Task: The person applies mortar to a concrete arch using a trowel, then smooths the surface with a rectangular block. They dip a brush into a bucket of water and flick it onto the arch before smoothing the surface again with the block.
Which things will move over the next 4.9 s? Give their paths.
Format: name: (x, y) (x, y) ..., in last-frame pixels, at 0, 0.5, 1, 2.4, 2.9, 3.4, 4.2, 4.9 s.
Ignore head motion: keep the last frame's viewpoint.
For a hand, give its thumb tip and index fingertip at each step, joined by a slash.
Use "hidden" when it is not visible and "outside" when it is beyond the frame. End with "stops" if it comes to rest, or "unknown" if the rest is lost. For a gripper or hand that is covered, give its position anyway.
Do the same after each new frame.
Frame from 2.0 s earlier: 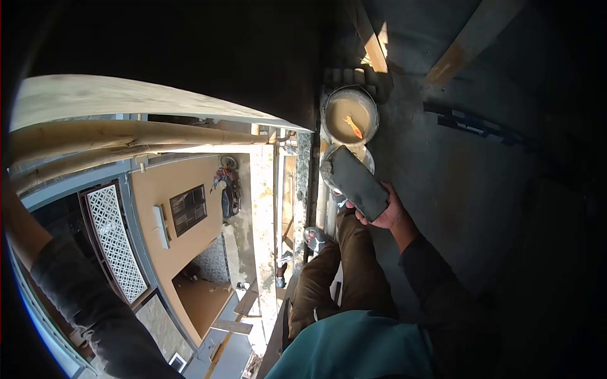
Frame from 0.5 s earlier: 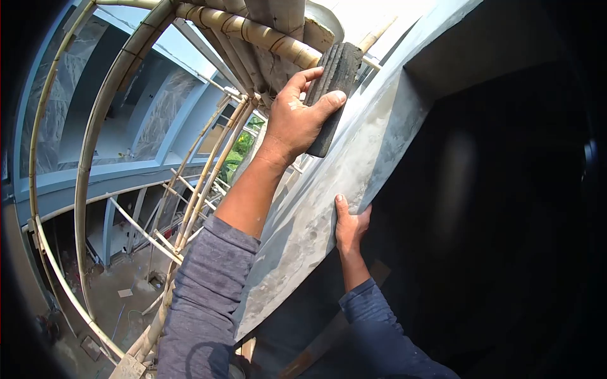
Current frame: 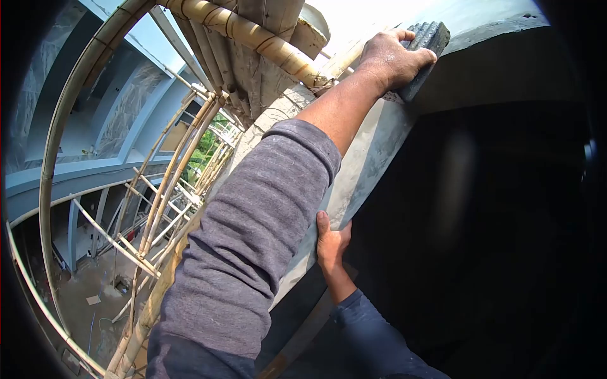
dark rectangular smoothing block: (423, 59) (423, 65) (454, 49) (421, 63) (422, 58) (479, 36) (473, 41) (496, 39)
left hand: (433, 59)/(410, 40) (432, 61)/(417, 52) (469, 39)/(463, 37) (430, 51)/(422, 47) (438, 48)/(430, 46) (496, 24)/(490, 26) (488, 31)/(480, 32) (498, 24)/(482, 34)

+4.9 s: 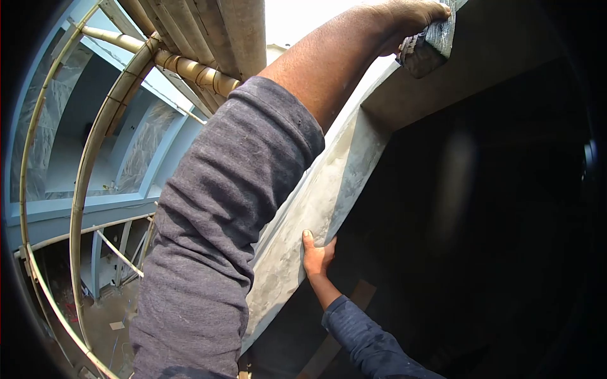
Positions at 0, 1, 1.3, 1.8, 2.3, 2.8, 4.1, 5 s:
dark rectangular smoothing block: (432, 40) (394, 61) (359, 74) (374, 72) (283, 213) (206, 363) outside outside
left hand: (426, 24)/(420, 40) (410, 46)/(400, 51) (376, 64)/(365, 63) (391, 59)/(376, 62) (273, 198)/(289, 198) (198, 357)/(203, 354) (167, 295)/(156, 284) (193, 354)/(174, 346)
right hand: (303, 231)/(329, 227) (305, 231)/(332, 225) (305, 232)/(332, 227) (307, 232)/(334, 229) (308, 231)/(334, 228) (309, 258)/(331, 242) outside outside

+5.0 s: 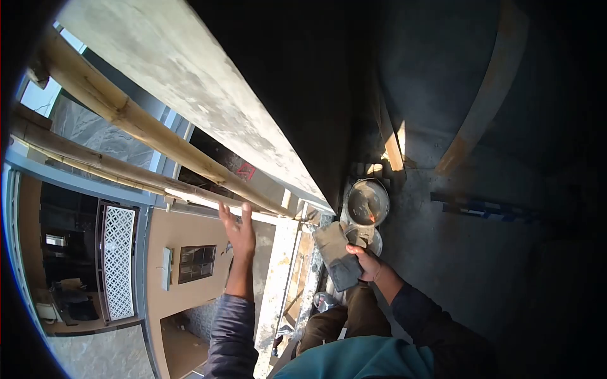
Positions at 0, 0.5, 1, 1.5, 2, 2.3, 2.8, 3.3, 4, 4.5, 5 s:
dark rectangular smoothing block: (338, 256) (209, 288) hidden hidden hidden hidden hidden hidden hidden hidden hidden
left hand: (243, 202)/(223, 201) (170, 289)/(201, 239) unknown
right hand: (348, 243)/(339, 248) (188, 234)/(200, 160) unknown

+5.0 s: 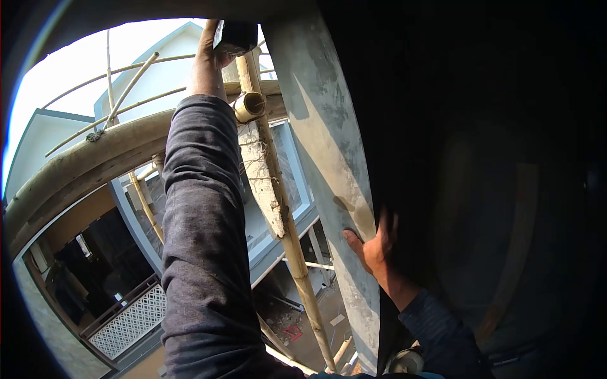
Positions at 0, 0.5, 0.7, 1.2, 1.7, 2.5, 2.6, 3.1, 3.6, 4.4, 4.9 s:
dark rectangular smoothing block: (235, 36) (133, 43) (93, 57) (46, 202) (287, 351) (427, 349) (440, 330) (426, 232) (438, 228) stops
left hand: (217, 7)/(237, 12) (116, 18)/(143, 10) (73, 31)/(100, 16) (29, 205)/(44, 171) (259, 349)/(282, 331) (307, 263)/(298, 257) (307, 260)/(300, 256) (302, 262)/(295, 256) (303, 265)/(292, 257) stops
right hand: (346, 233)/(384, 202) (347, 231)/(385, 198) (346, 230)/(383, 199) (346, 229)/(382, 197) (321, 343)/(320, 334) (420, 352)/(426, 337) (424, 336)/(442, 317) (399, 233)/(438, 234) (433, 236)/(433, 219) (431, 235)/(426, 218) (431, 235)/(421, 217)

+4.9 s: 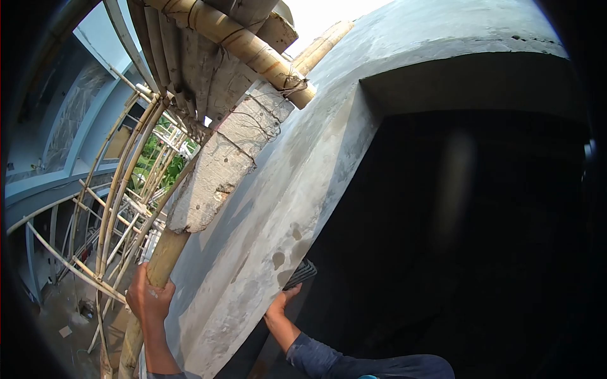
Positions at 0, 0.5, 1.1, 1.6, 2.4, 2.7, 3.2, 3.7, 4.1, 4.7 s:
dark rectangular smoothing block: (300, 274) (306, 268) (465, 94) (465, 81) (402, 236) (299, 371) outside outside outside (324, 336)
left hand: (165, 279)/(148, 261) (166, 280)/(149, 262) (167, 279)/(152, 263) (166, 279)/(151, 263) (170, 276)/(152, 263) (162, 270)/(150, 265) (127, 272)/(116, 268) (149, 287)/(136, 279) (153, 289)/(137, 280) (180, 275)/(161, 266)
right hand: (300, 279)/(281, 265) (288, 268)/(317, 270) (443, 100)/(493, 98) (454, 92)/(482, 81) (387, 240)/(408, 230) (305, 368)/(298, 367) outside outside outside (336, 342)/(316, 328)

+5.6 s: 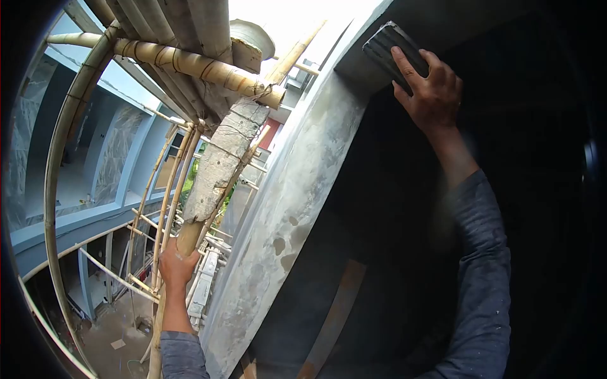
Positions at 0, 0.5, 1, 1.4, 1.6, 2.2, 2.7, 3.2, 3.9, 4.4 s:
dark rectangular smoothing block: (398, 57) (407, 43) (380, 26) (425, 63) (376, 26) (354, 194) (283, 300) (317, 38) (366, 8) (341, 35)
left hand: (193, 249)/(180, 241) (194, 249)/(180, 243) (194, 249)/(180, 241) (194, 250)/(180, 242) (194, 250)/(181, 242) (198, 247)/(175, 230) (258, 307)/(276, 250) (329, 5)/(316, 4) outside (373, 7)/(355, 8)
right hand: (401, 79)/(393, 50) (413, 65)/(400, 36) (386, 44)/(373, 20) (422, 77)/(416, 54) (386, 45)/(374, 23) (366, 205)/(352, 168) (295, 275)/(255, 281) (321, 214)/(334, 203) (312, 215)/(325, 205) (308, 214)/(322, 206)

